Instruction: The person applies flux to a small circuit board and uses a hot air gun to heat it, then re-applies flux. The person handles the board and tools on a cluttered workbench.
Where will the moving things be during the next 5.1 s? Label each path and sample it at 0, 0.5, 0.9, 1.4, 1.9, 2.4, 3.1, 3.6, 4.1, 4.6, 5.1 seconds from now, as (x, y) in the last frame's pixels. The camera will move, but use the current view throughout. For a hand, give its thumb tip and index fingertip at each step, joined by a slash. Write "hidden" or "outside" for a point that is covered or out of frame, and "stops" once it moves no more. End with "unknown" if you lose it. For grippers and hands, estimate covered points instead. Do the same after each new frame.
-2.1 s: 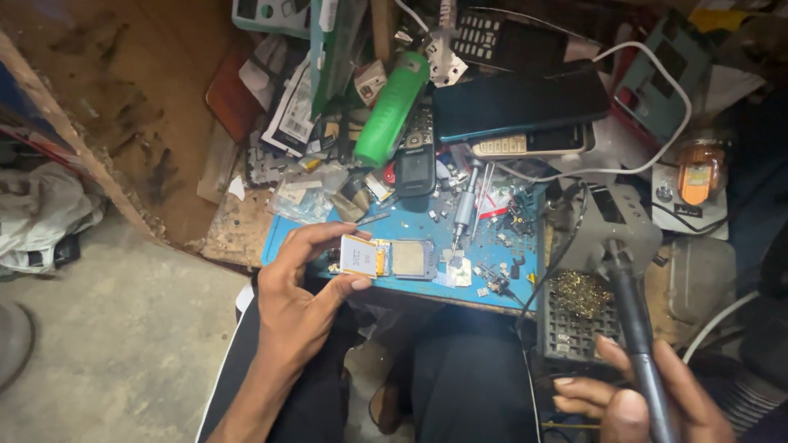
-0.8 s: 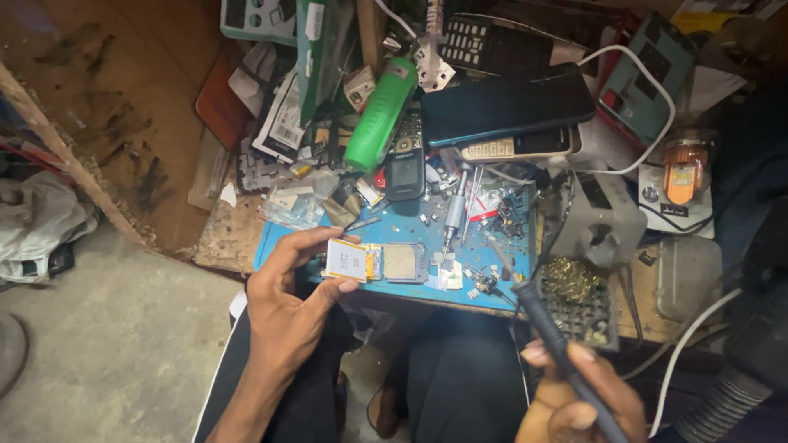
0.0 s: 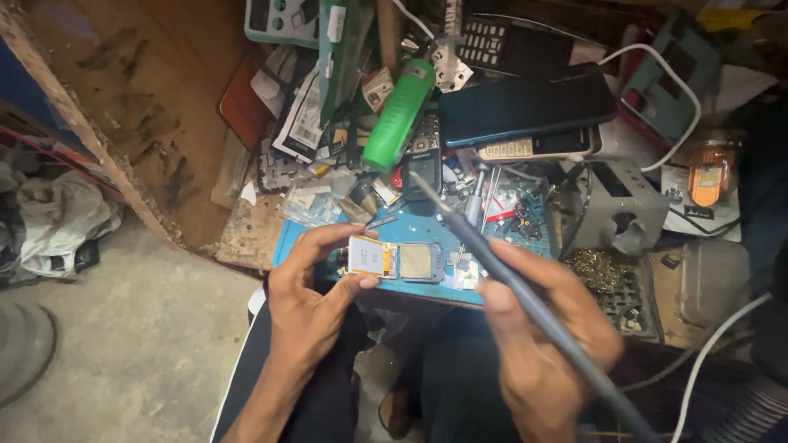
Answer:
dark grey soldering iron: (529, 299) (499, 329) (505, 338) (499, 349) (494, 350) (495, 351) (486, 348) (484, 349) stops
left hand: (377, 274)/(357, 228) (379, 278)/(362, 229) (387, 282)/(360, 227) stops
right hand: (491, 289)/(510, 251) (456, 305)/(470, 280) (469, 318)/(478, 290) (458, 318)/(464, 300) (451, 316)/(458, 298) (451, 316)/(460, 298) (445, 316)/(452, 300) (445, 316)/(452, 300) (443, 319)/(451, 303) stops

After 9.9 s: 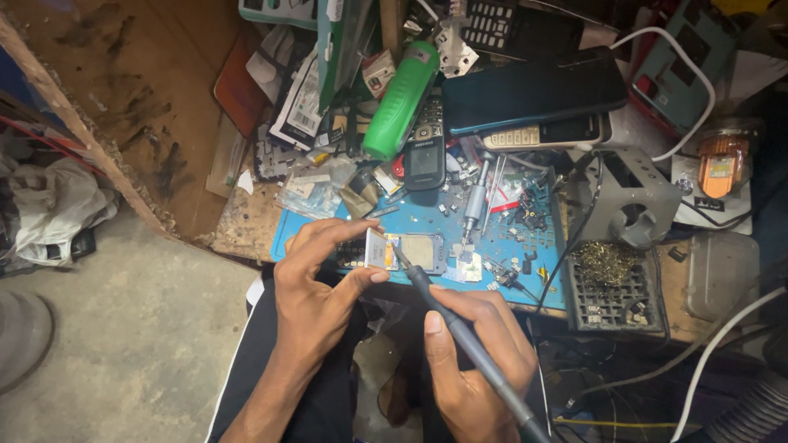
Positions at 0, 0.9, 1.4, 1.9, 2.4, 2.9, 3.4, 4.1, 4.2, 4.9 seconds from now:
dark grey soldering iron: (468, 341) (470, 344) (472, 349) (477, 353) (477, 357) (476, 354) (472, 353) (468, 347) stops
right hand: (433, 314)/(441, 295) (434, 316)/(442, 295) (438, 320)/(444, 303) (441, 324)/(449, 307) (439, 331)/(445, 313) (439, 327)/(448, 309) (436, 325)/(444, 308) (433, 321)/(441, 302) stops

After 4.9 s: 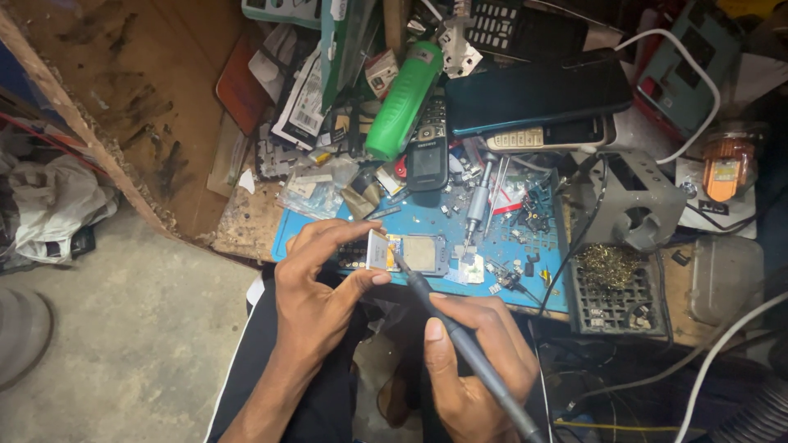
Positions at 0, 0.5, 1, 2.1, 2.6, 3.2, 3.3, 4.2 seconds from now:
dark grey soldering iron: (467, 346) (468, 342) (468, 341) (472, 352) (477, 356) (476, 358) (476, 360) (472, 354)

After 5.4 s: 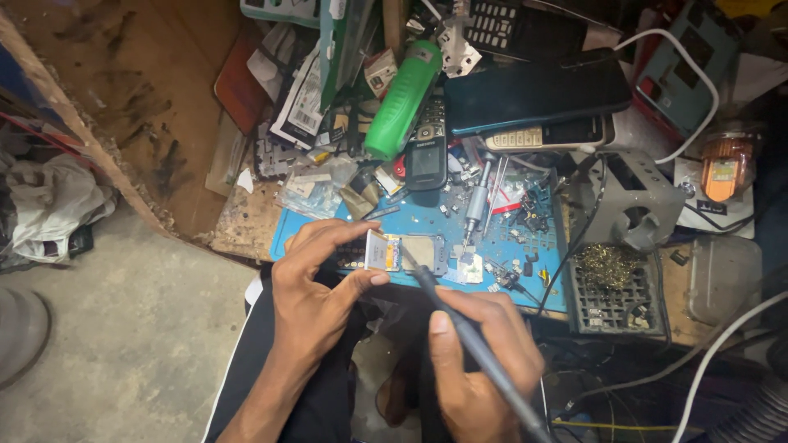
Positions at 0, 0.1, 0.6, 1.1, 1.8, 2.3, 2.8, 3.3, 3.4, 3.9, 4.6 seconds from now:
dark grey soldering iron: (474, 342) (499, 344) (597, 350) (680, 334) (677, 311) (680, 301) stops
flux syringe with purple label: (462, 7) (462, 7) (462, 7) (462, 7) (462, 7) (462, 7) (462, 7) (462, 7) (462, 7) (460, 5) (471, 46)
right hand: (446, 316)/(454, 296) (467, 320)/(476, 297) (584, 360)/(576, 347) (665, 314)/(705, 319) (640, 264)/(679, 249) (586, 363)/(556, 341) (446, 235)/(439, 204) (455, 71)/(464, 41) (464, 72)/(465, 45) (454, 72)/(452, 53) (490, 66)/(520, 76)

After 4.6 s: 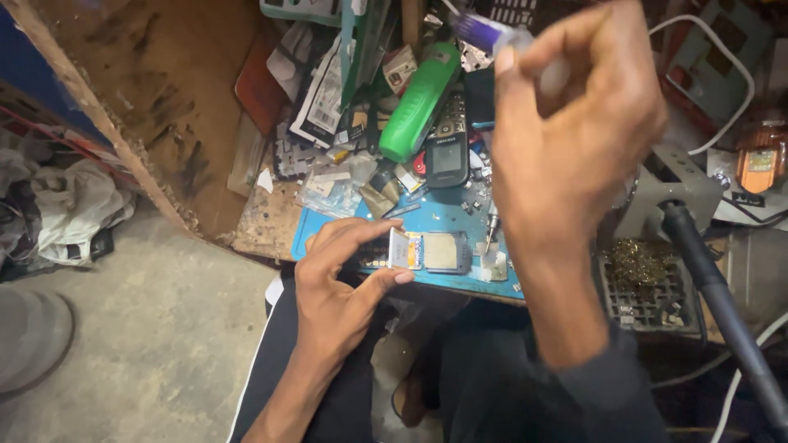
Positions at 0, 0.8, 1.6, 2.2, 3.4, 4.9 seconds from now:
flux syringe with purple label: (507, 42) (526, 263) (495, 333) (483, 327) (476, 329) (476, 328)
right hand: (515, 63)/(547, 71) (636, 310)/(560, 241) (589, 389)/(491, 365) (573, 376)/(490, 395) (568, 369)/(488, 400) (559, 377)/(475, 381)

